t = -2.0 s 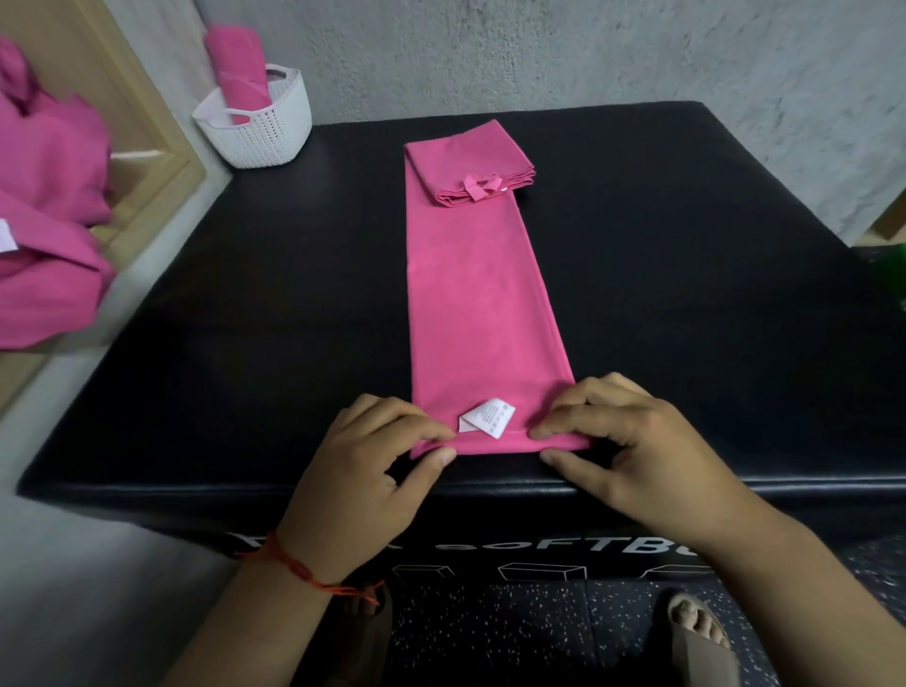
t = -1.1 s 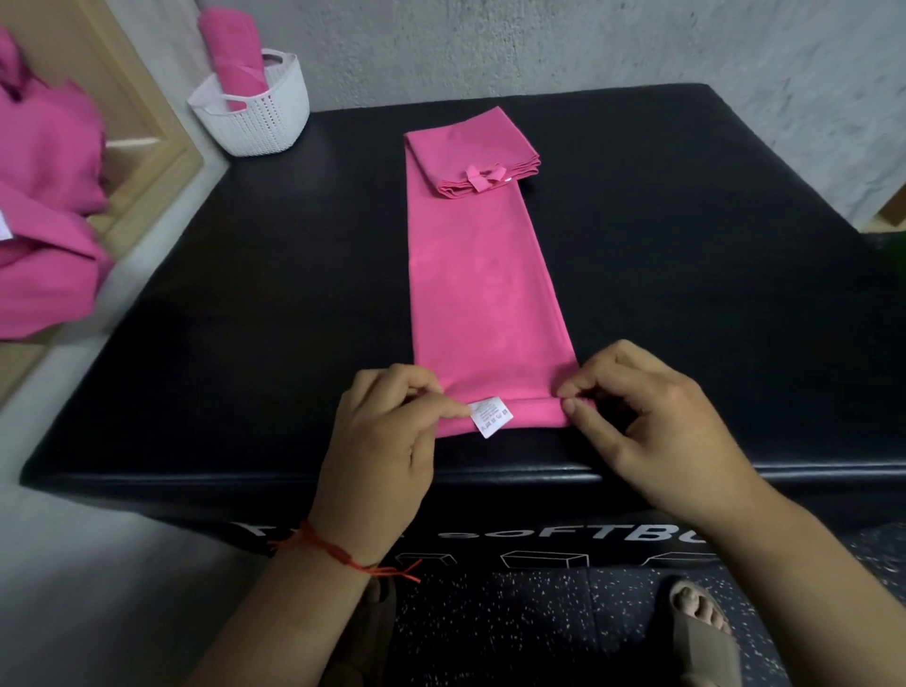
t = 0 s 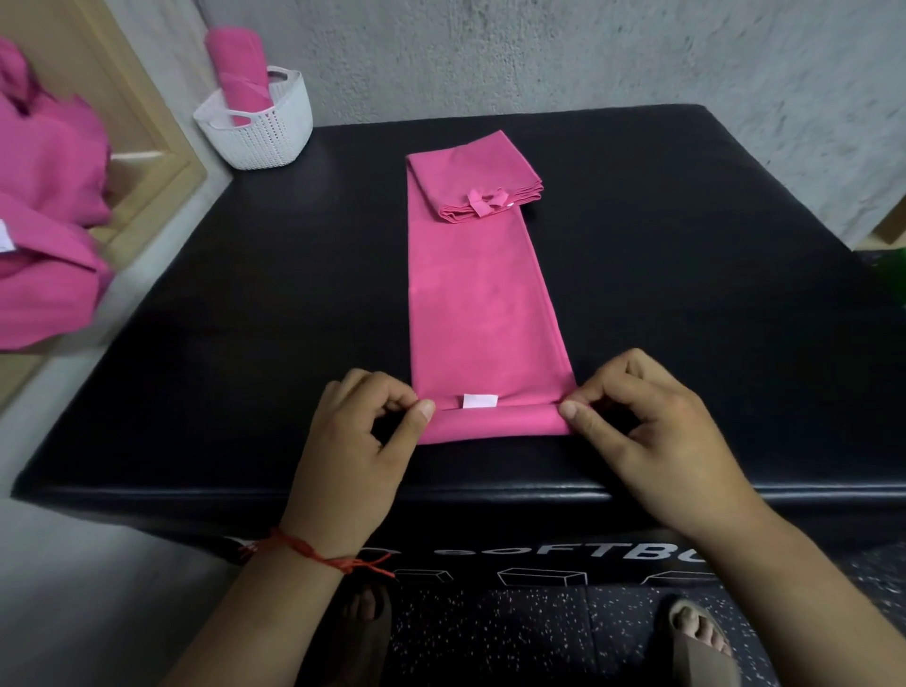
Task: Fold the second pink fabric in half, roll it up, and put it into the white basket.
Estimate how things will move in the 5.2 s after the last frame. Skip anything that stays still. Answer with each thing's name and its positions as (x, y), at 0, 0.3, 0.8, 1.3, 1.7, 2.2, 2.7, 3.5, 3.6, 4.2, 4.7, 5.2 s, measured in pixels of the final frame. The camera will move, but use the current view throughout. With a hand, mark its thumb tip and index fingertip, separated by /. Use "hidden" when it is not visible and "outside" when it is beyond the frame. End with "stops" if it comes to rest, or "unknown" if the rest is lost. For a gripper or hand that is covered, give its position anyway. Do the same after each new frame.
pink fabric with elastic loop: (481, 299) (481, 300) (481, 292) (481, 297) (481, 292) (483, 287) (487, 297) (488, 291) (490, 293) (488, 303) (487, 297) (493, 314)
left hand: (421, 406)/(418, 409) (400, 420)/(438, 415) (427, 418)/(419, 395) (415, 402)/(422, 399) (418, 428)/(437, 393) (429, 413)/(421, 389) (410, 394)/(414, 398) (447, 414)/(438, 384) (439, 402)/(433, 383) (416, 417)/(447, 405) (439, 409)/(443, 375) (435, 402)/(437, 395)
right hand: (569, 414)/(575, 413) (583, 422)/(560, 416) (560, 422)/(551, 394) (570, 399)/(573, 398) (565, 422)/(561, 391) (569, 399)/(565, 379) (577, 393)/(565, 382) (569, 416)/(564, 376) (569, 408)/(567, 376) (571, 390)/(576, 385) (562, 414)/(557, 369) (568, 417)/(570, 403)

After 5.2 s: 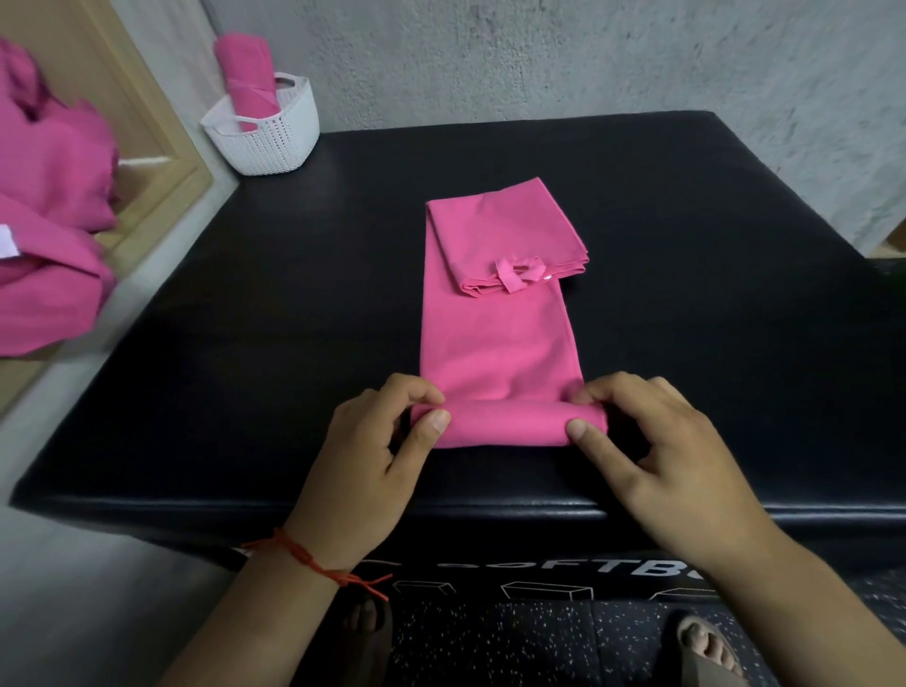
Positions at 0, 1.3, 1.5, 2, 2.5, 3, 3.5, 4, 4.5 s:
pink fabric with elastic loop: (500, 323) (500, 309) (503, 319) (504, 337) (505, 336) (509, 337) (517, 355) stops
left hand: (439, 414)/(441, 406) (436, 419)/(429, 377) (435, 413)/(430, 387) (435, 399)/(435, 412) (449, 448)/(441, 406) (441, 409)/(434, 394) (449, 427)/(439, 415) (463, 440)/(453, 400) (446, 381)/(479, 334)
right hand: (577, 430)/(578, 415) (570, 418)/(575, 373) (581, 411)/(574, 383) (582, 399)/(591, 426) (576, 407)/(584, 405) (567, 417)/(569, 391) (568, 426)/(587, 420) (558, 428)/(570, 401) (554, 429)/(573, 401)

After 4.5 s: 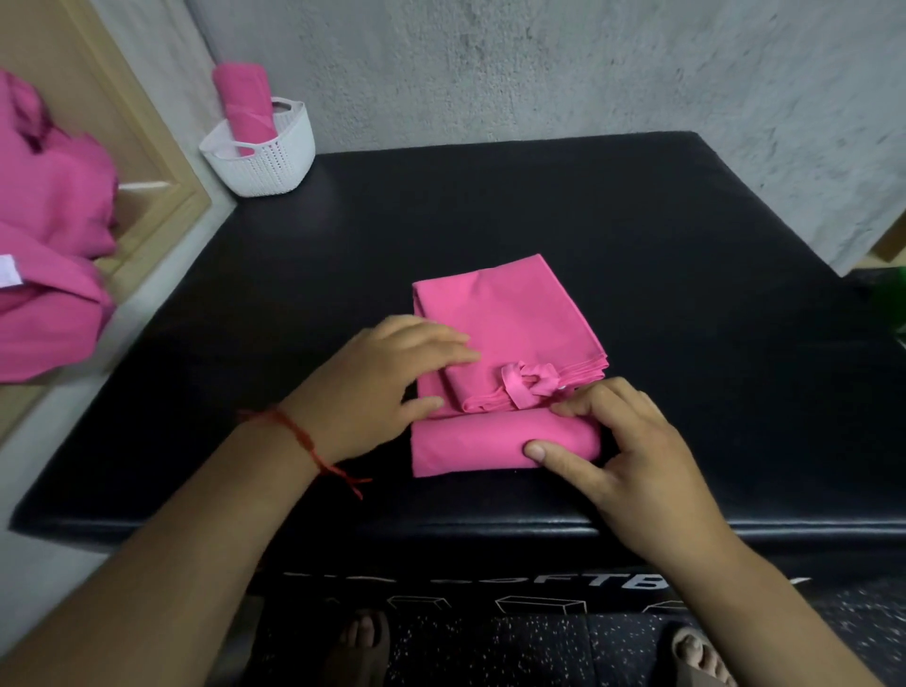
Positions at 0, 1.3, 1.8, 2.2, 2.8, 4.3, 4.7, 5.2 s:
pink fabric with elastic loop: (507, 374) (498, 346) (489, 346) (488, 345) (498, 345) (502, 350) stops
left hand: (436, 403)/(467, 357) (462, 393)/(478, 393) (448, 463)/(433, 412) (437, 429)/(435, 393) (442, 439)/(438, 390) (467, 451)/(449, 396) (454, 412)/(447, 385) (454, 453)/(440, 400)
right hand: (537, 453)/(557, 424) (538, 451)/(558, 424) (535, 441)/(559, 419) (544, 419)/(547, 399) (558, 391)/(577, 407) (576, 405)/(575, 398) (545, 422)/(567, 387) (549, 413)/(565, 382)

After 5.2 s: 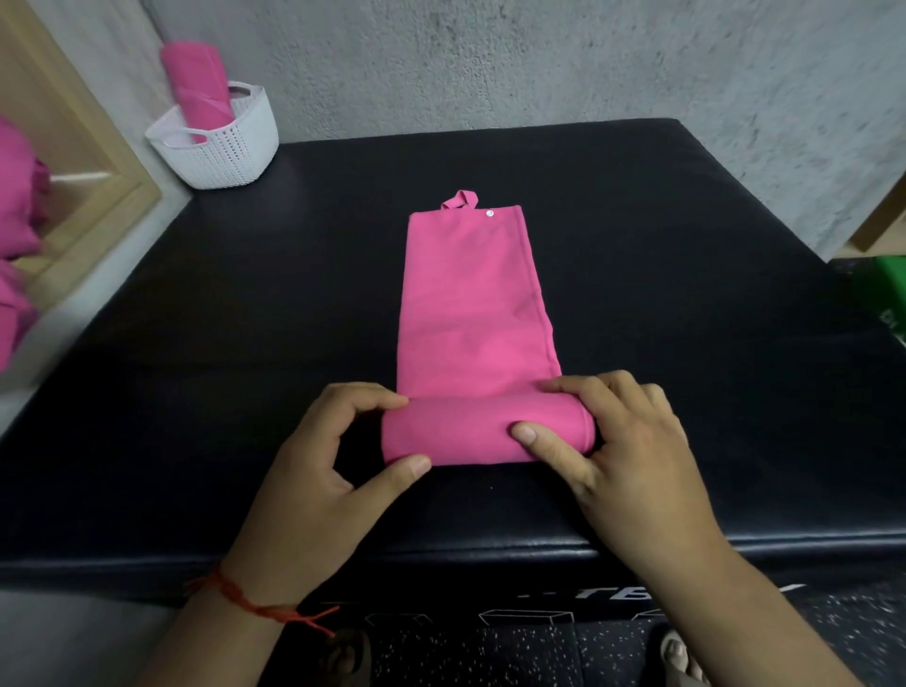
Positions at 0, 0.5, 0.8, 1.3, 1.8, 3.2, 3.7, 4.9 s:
pink fabric with elastic loop: (477, 357) (479, 348) (480, 365) (477, 366) (480, 363) (483, 382) (488, 386) (495, 400)
left hand: (422, 469)/(404, 410) (409, 420)/(411, 375) (397, 411)/(412, 404) (417, 478)/(408, 414) (411, 431)/(414, 383) (429, 474)/(422, 413) (415, 420)/(424, 400) (433, 439)/(435, 399)
right hand: (526, 424)/(544, 385) (533, 417)/(559, 375) (539, 412)/(561, 404) (538, 409)/(561, 387) (536, 414)/(561, 387) (564, 395)/(547, 400) (542, 403)/(545, 409) (512, 446)/(547, 423)

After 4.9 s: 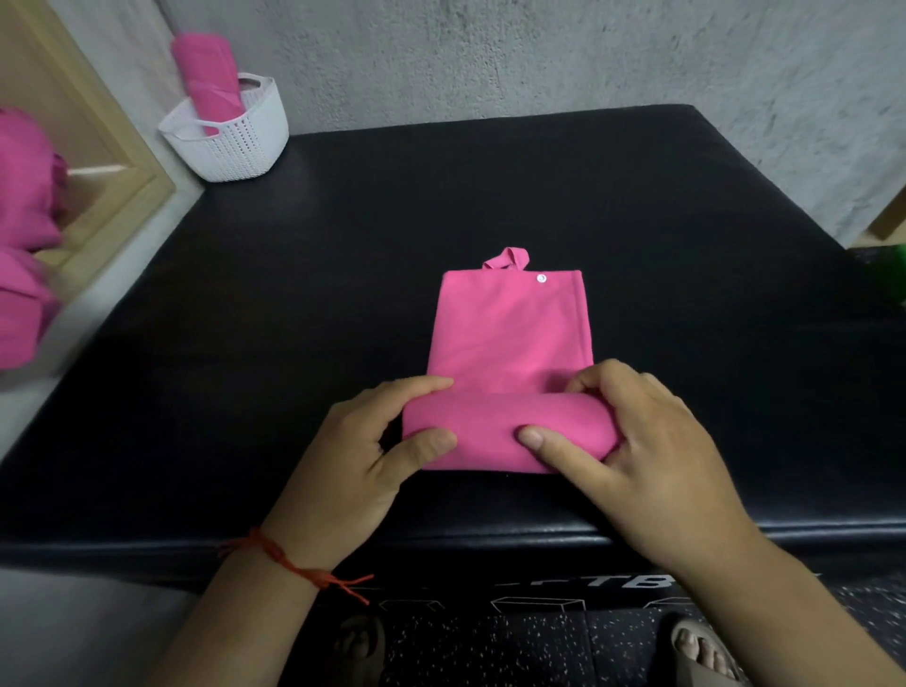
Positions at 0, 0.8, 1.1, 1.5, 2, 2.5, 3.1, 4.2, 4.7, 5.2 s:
pink fabric with elastic loop: (511, 388) (507, 388) (509, 412) (509, 410) (513, 409) (515, 417) (520, 427) (520, 432) (514, 436) (507, 442)
left hand: (450, 426)/(450, 387) (449, 420)/(442, 382) (421, 389)/(426, 431) (459, 480)/(445, 397) (442, 409)/(448, 392) (464, 477)/(442, 392) (444, 405)/(447, 413) (493, 456)/(478, 384) (476, 405)/(478, 397) (485, 377)/(479, 380)
right hand: (530, 433)/(563, 410) (540, 419)/(559, 381) (545, 410)/(562, 417) (555, 390)/(568, 422) (575, 394)/(569, 395) (578, 375)/(599, 421) (566, 395)/(568, 401) (548, 377)/(548, 393) (504, 483)/(530, 387) (496, 507)/(518, 431)

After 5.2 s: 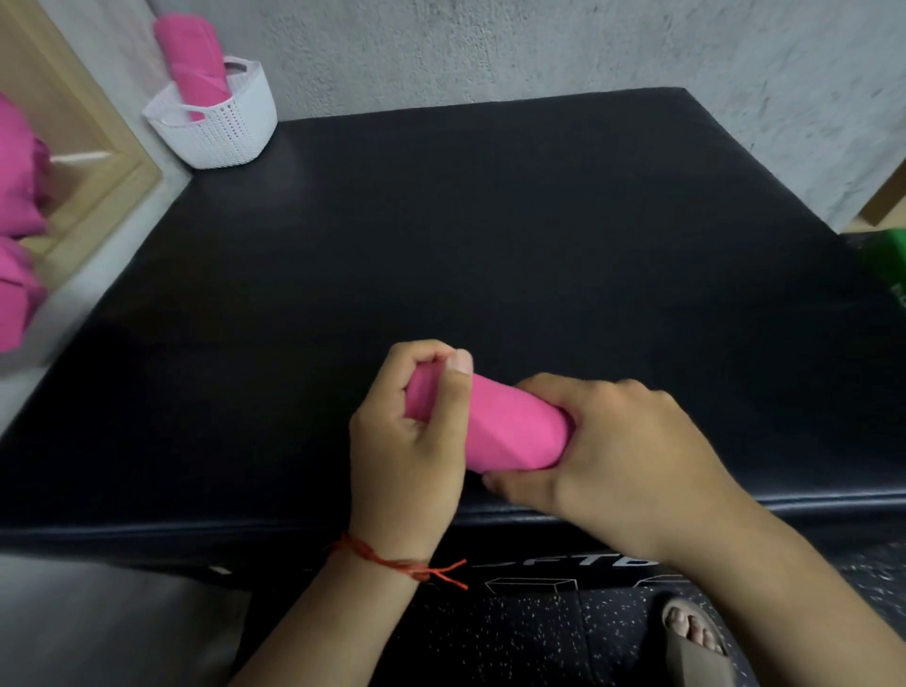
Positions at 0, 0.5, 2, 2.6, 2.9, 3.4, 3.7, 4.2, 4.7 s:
pink fabric with elastic loop: (494, 421) (460, 436) (522, 392) (480, 431) (565, 361) (524, 360) (484, 406) (486, 407) (484, 417)
left hand: (471, 356)/(466, 360) (425, 329)/(418, 393) (347, 301)/(383, 314) (446, 386)/(455, 375) (508, 380)/(515, 385) (417, 348)/(434, 344) (461, 334)/(458, 297) (425, 323)/(442, 323) (434, 359)/(442, 340)
right hand: (483, 484)/(506, 410) (454, 534)/(450, 361) (546, 468)/(540, 310) (502, 529)/(509, 341) (541, 399)/(504, 366) (512, 431)/(555, 359) (477, 484)/(521, 384) (488, 475)/(527, 398) (527, 427)/(504, 378)

